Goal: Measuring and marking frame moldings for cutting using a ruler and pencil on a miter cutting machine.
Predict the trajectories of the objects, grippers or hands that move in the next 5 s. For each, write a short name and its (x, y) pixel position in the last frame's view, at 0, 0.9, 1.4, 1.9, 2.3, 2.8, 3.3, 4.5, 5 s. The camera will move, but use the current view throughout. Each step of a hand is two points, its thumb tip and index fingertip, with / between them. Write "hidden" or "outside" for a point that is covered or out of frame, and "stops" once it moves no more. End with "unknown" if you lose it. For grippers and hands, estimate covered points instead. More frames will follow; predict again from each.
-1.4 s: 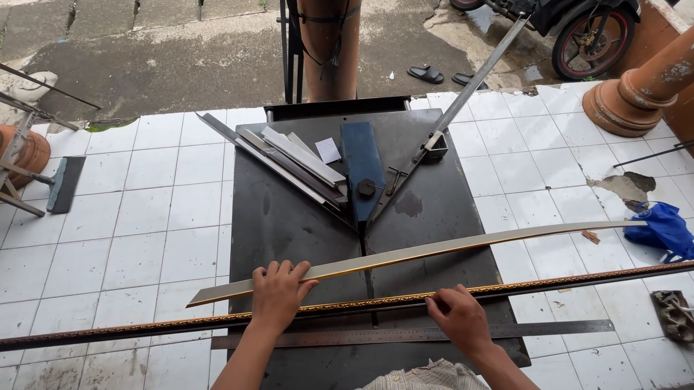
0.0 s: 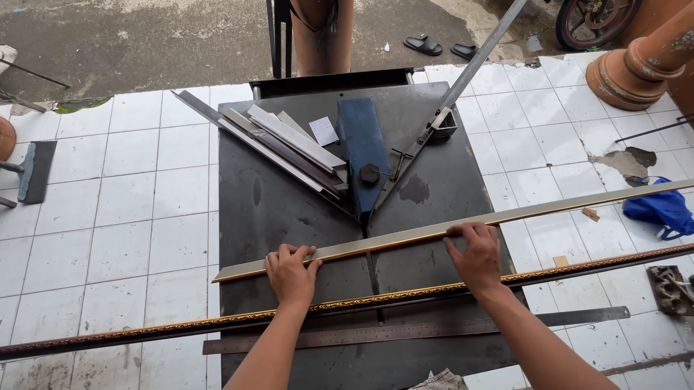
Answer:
long steel ruler: (418, 329) (437, 354) (476, 288) (419, 245) (420, 244) (425, 243) (422, 236) stops
long grey molding with gold edge: (455, 227) (453, 236) (451, 238) (441, 233) (436, 231) (445, 230) stops
left hand: (315, 264)/(312, 254) (329, 277)/(305, 261) (343, 248)/(312, 269) (350, 243)/(314, 257) (335, 267)/(308, 259) (325, 268)/(310, 254) (321, 266)/(310, 255) (357, 277)/(351, 251) (358, 273)/(349, 251)
right hand: (447, 240)/(450, 232) (415, 361)/(421, 360) (456, 297)/(454, 291) (408, 250)/(404, 238) (404, 248)/(399, 242) (402, 257)/(395, 243) (404, 245)/(396, 239) (404, 248)/(395, 244) (408, 246)/(401, 243)

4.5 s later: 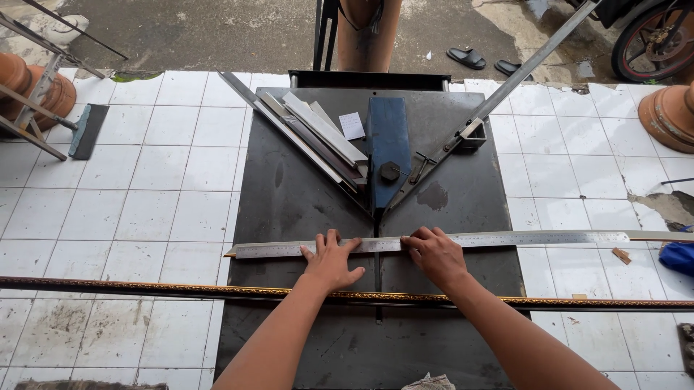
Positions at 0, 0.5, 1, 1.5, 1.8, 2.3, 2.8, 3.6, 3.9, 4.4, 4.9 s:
left hand: (361, 268)/(359, 244) (362, 265)/(357, 243) (362, 267)/(357, 243) (362, 266)/(358, 243) (362, 265)/(357, 243) (361, 268)/(358, 243) (361, 269)/(358, 242) (367, 274)/(362, 243) (374, 275)/(369, 242) (381, 272)/(376, 240) (387, 266)/(376, 240)
right hand: (411, 249)/(403, 245) (417, 249)/(410, 244) (417, 249)/(411, 243) (420, 250)/(413, 245) (423, 248)/(417, 245) (423, 250)/(419, 246) (422, 251)/(418, 246) (421, 250)/(417, 245) (421, 248)/(416, 243) (421, 247)/(417, 242) (432, 254)/(421, 250)

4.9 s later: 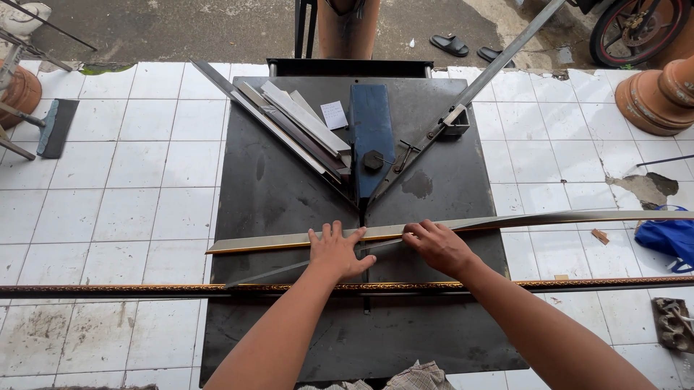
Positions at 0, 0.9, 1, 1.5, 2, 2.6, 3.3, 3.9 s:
long steel ruler: (418, 236) (426, 316) (410, 325) (388, 327) (391, 318) stops
long grey molding with gold edge: (450, 226) (455, 229) (455, 229) (453, 230) (440, 224) (429, 212) (503, 185) (511, 201)
short grey molding piece with mitered tip: hidden hidden hidden hidden hidden hidden (282, 199) (281, 216)
left hand: (374, 257)/(362, 231) (382, 244)/(365, 230) (370, 259)/(364, 230) (345, 259)/(362, 236) (339, 235)/(351, 231) (343, 220)/(343, 218) (341, 204)/(343, 197) (343, 221)/(344, 214)
right hand: (419, 242)/(407, 239) (396, 323)/(400, 311) (383, 336)/(384, 321) (358, 335)/(350, 325) (406, 232)/(403, 221) (401, 217)/(399, 206) (398, 198)/(397, 187) (400, 214)/(398, 204)

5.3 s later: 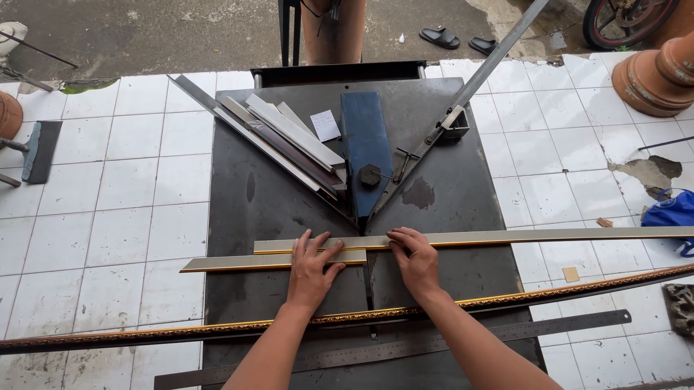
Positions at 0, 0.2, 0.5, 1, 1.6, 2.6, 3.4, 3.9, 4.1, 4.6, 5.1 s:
long grey molding with gold edge: (473, 238) (473, 239) (455, 239) (446, 239) (441, 236) (436, 233) (518, 204) (525, 214) (526, 221) (529, 223) (498, 239)
short grey molding piece with mitered tip: (274, 261) (274, 263) (275, 260) (274, 260) (275, 259) (271, 257) (269, 232) (270, 243) (269, 249) (272, 260) (273, 263)
short grey molding piece: hidden hidden hidden hidden hidden hidden (269, 220) (269, 229) (269, 235) (272, 246) (273, 248)
left hand: (342, 262)/(343, 244) (343, 264)/(343, 243) (345, 265)/(346, 244) (343, 264)/(344, 244) (344, 261)/(346, 244) (341, 257)/(340, 243) (339, 232)/(335, 218) (339, 243)/(336, 228) (338, 249)/(336, 235) (343, 266)/(341, 252) (344, 269)/(342, 256)
right hand: (391, 243)/(388, 233) (432, 240)/(433, 232) (402, 243)/(403, 233) (425, 241)/(427, 232) (411, 240)/(414, 230) (412, 239)/(412, 226) (407, 215)/(407, 203) (407, 225)/(409, 213) (409, 232)/(410, 219) (405, 235)/(406, 223) (388, 238)/(382, 227)

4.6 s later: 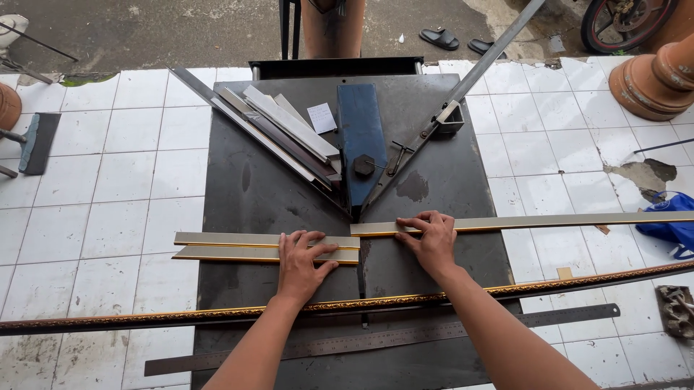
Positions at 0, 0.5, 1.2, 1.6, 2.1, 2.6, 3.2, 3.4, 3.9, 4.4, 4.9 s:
long grey molding with gold edge: (522, 222) (491, 237) (441, 228) (437, 227) (430, 226) (430, 225) (422, 218) (423, 207) (513, 196) (520, 210) (520, 213)
short grey molding piece with mitered tip: (267, 255) (268, 257) (265, 255) (265, 254) (264, 254) (263, 255) (265, 256) (263, 245) (263, 242) (264, 256) (261, 269)
short grey molding piece: (267, 241) (268, 243) (265, 241) (265, 240) (265, 239) (263, 240) (264, 242) (262, 231) (263, 228) (262, 242) (260, 255)
short grey molding piece: hidden hidden hidden hidden hidden hidden hidden hidden (263, 216) (262, 229) (259, 242)
left hand: (337, 262)/(335, 248) (339, 265)/(337, 252) (338, 259)/(336, 248) (337, 260)/(335, 247) (337, 259)/(334, 247) (336, 259)/(333, 245) (337, 256)/(333, 244) (335, 244)/(331, 233) (335, 241)/(331, 229) (335, 255)/(332, 244) (333, 271)/(329, 256)
right hand: (399, 232)/(401, 221) (382, 235)/(377, 224) (382, 232)/(377, 223) (413, 231)/(415, 220) (405, 229)/(406, 217) (402, 229)/(403, 217) (402, 221)/(402, 211) (399, 212)/(400, 201) (398, 209)/(399, 200) (402, 223)/(401, 211) (405, 224)/(406, 214)

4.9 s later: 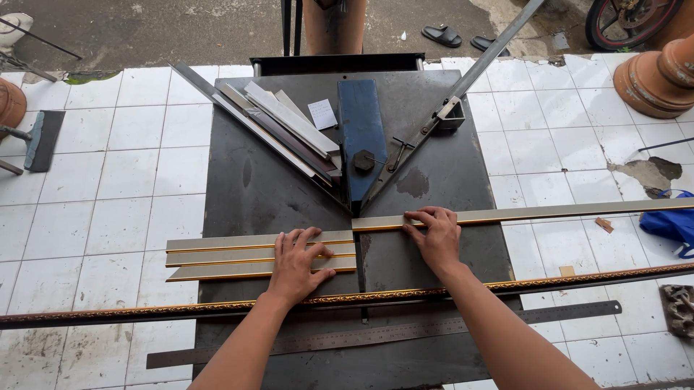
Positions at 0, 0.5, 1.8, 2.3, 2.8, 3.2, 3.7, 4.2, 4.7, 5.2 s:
long grey molding with gold edge: (523, 213) (522, 213) (419, 222) (384, 222) (381, 222) (381, 220) (381, 221) (382, 220) (472, 202) (474, 202)
short grey molding piece with mitered tip: (262, 269) (262, 271) (261, 270) (260, 269) (261, 270) (262, 270) (264, 267) (262, 266) (262, 255) (263, 250)
short grey molding piece: (261, 255) (262, 257) (260, 256) (259, 255) (259, 255) (260, 255) (263, 252) (260, 251) (261, 240) (259, 238)
short grey molding piece: (260, 242) (261, 243) (259, 242) (258, 242) (258, 242) (259, 241) (262, 239) (260, 238) (260, 227) (260, 227)
left hand: (335, 271)/(331, 256) (334, 276)/(329, 251) (336, 275)/(326, 252) (336, 275)/(326, 251) (335, 272)/(324, 250) (337, 271)/(325, 249) (338, 270)/(328, 247) (336, 270)/(325, 247) (334, 256)/(324, 236) (333, 252)/(323, 234)
right hand: (406, 224)/(408, 213) (406, 223)/(410, 213) (420, 226)/(418, 216) (389, 227)/(385, 217) (403, 225)/(403, 215) (404, 224)/(402, 216) (405, 223)/(404, 215) (404, 221)/(401, 215) (402, 210)/(400, 205) (402, 209)/(400, 204)

